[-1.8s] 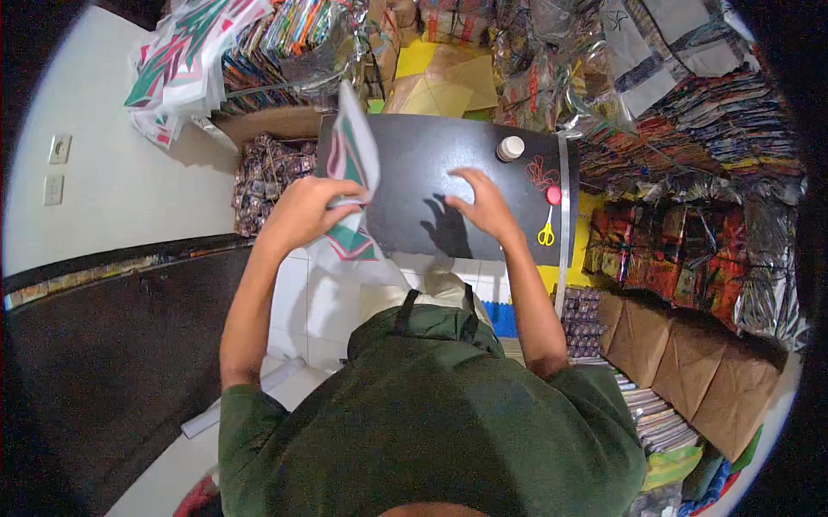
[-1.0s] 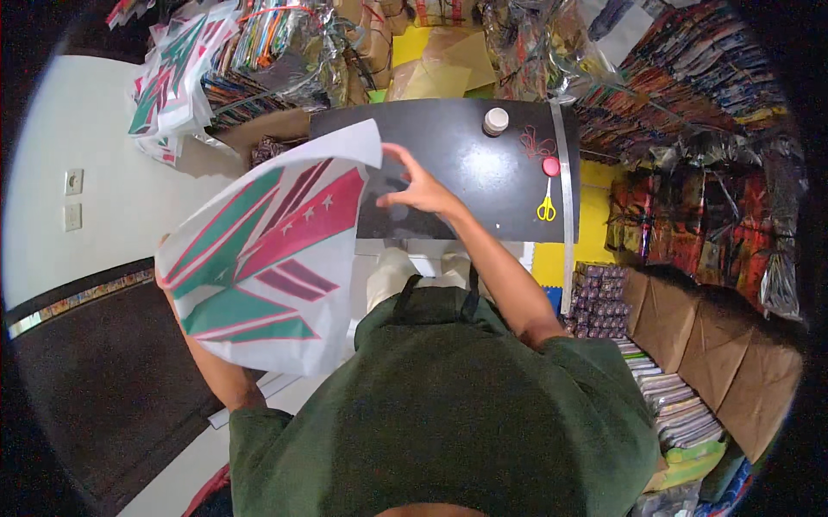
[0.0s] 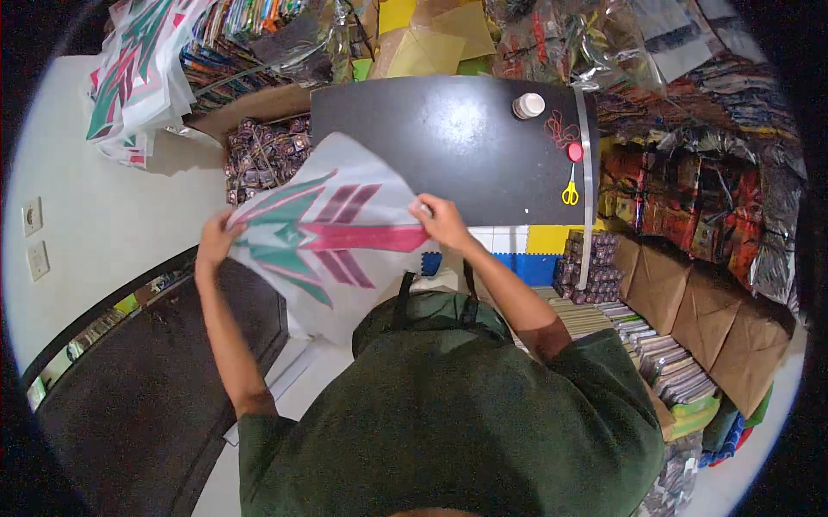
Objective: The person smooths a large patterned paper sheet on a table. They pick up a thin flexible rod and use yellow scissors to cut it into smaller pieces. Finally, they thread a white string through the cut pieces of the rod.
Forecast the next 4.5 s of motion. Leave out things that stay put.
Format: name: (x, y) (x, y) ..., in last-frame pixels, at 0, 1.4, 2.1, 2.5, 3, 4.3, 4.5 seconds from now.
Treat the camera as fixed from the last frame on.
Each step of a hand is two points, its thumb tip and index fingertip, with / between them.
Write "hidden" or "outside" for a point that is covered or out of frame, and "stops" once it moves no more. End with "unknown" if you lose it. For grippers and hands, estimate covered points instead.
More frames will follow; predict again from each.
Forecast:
large white paper sheet with green and pink star pattern: (329, 237) (417, 156) (410, 149) stops
left hand: (243, 228)/(240, 216) (357, 203)/(340, 169) (404, 159)/(391, 123) unknown
right hand: (411, 209)/(415, 206) (493, 170)/(499, 170) (419, 152)/(422, 123) (410, 149)/(421, 118) stops

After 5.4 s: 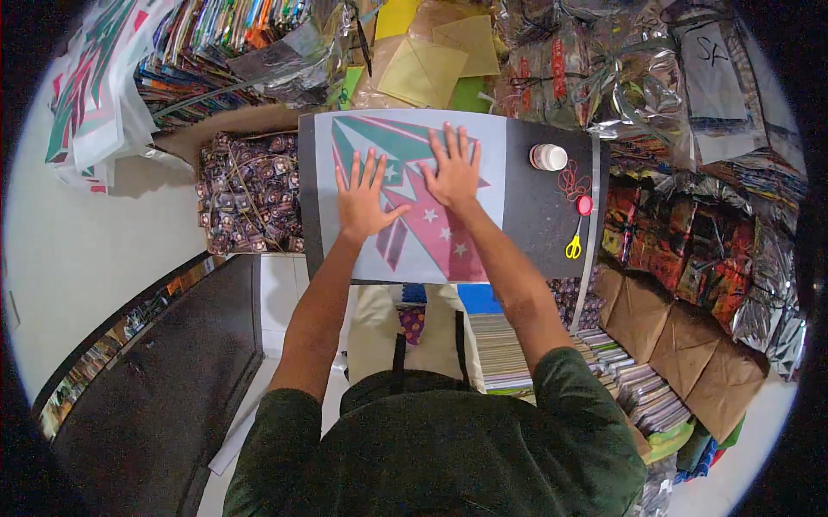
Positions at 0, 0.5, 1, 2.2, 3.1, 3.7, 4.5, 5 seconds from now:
left hand: (409, 207)/(383, 154) (403, 200)/(381, 153) (407, 158)/(392, 117) (366, 213)/(354, 177) (365, 209)/(354, 176) (360, 210)/(346, 178) (378, 246)/(357, 215) (381, 206)/(364, 169)

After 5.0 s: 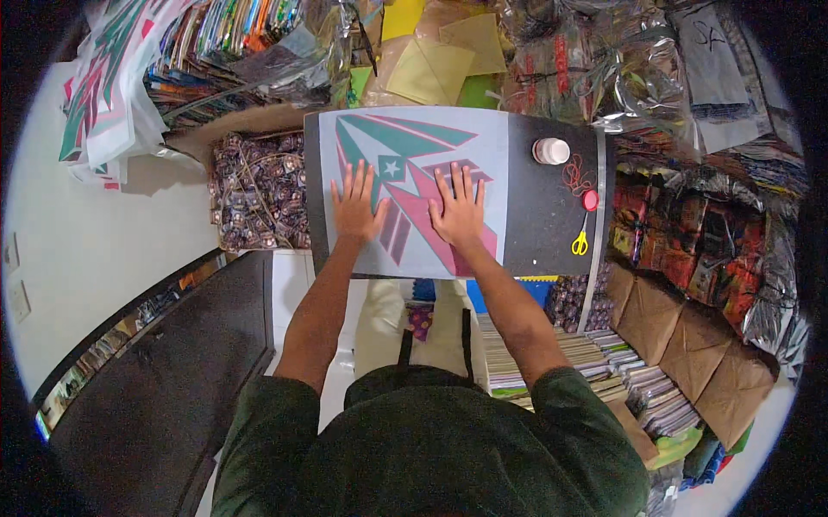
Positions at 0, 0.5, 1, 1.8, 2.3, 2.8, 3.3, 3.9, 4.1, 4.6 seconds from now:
right hand: (433, 200)/(440, 170) (400, 197)/(408, 162) (448, 168)/(463, 136) (444, 170)/(464, 137) (468, 149)/(495, 122) (425, 194)/(440, 159) (434, 155)/(451, 120) (385, 218)/(399, 184) (439, 227)/(458, 198) (423, 204)/(434, 175)

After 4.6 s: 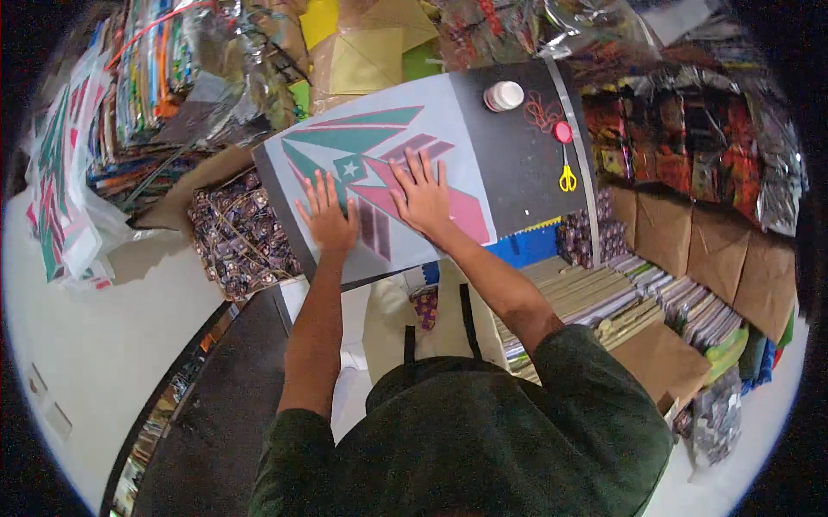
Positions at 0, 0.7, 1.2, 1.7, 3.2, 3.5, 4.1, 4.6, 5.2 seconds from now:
left hand: (352, 199)/(328, 172) (367, 231)/(338, 210) (354, 260)/(324, 241) (355, 229)/(334, 201) stops
right hand: (396, 191)/(397, 160) (395, 190)/(393, 159) (396, 189)/(393, 159) (399, 187)/(396, 158) (363, 224)/(362, 189) (402, 213)/(409, 177) (463, 197)/(469, 167) (364, 228)/(365, 200) (415, 224)/(420, 193)

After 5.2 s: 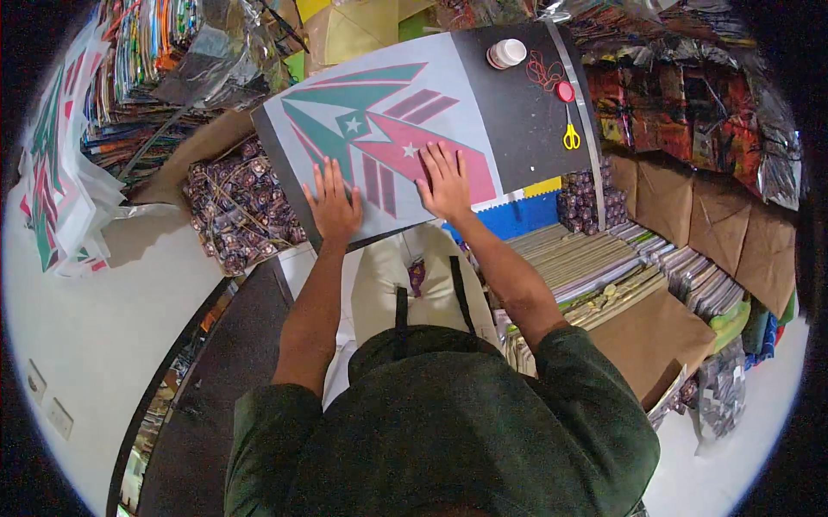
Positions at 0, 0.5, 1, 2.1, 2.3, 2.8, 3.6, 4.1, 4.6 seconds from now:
right hand: (418, 181)/(423, 149) (432, 176)/(436, 146) (476, 157)/(491, 129) (469, 154)/(482, 128) (460, 155)/(473, 128) (404, 181)/(409, 156) (406, 181)/(414, 154) (428, 169)/(435, 149) (476, 148)/(487, 131)

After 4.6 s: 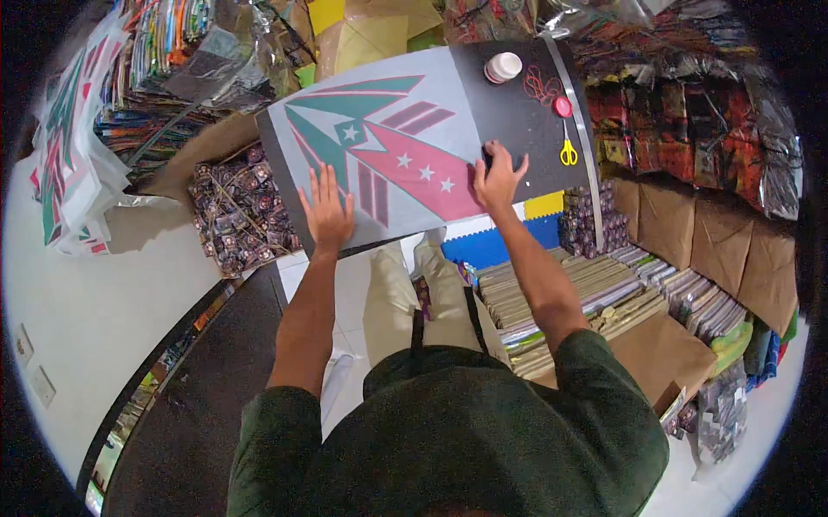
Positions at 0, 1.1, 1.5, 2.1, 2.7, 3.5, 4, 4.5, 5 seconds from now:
right hand: (470, 161)/(482, 144) (476, 162)/(488, 143) (371, 190)/(372, 161) (397, 146)/(399, 113) (416, 89)/(415, 59) (333, 170)/(307, 153) (355, 104)/(343, 78) (442, 203)/(437, 168) (444, 172)/(446, 168)

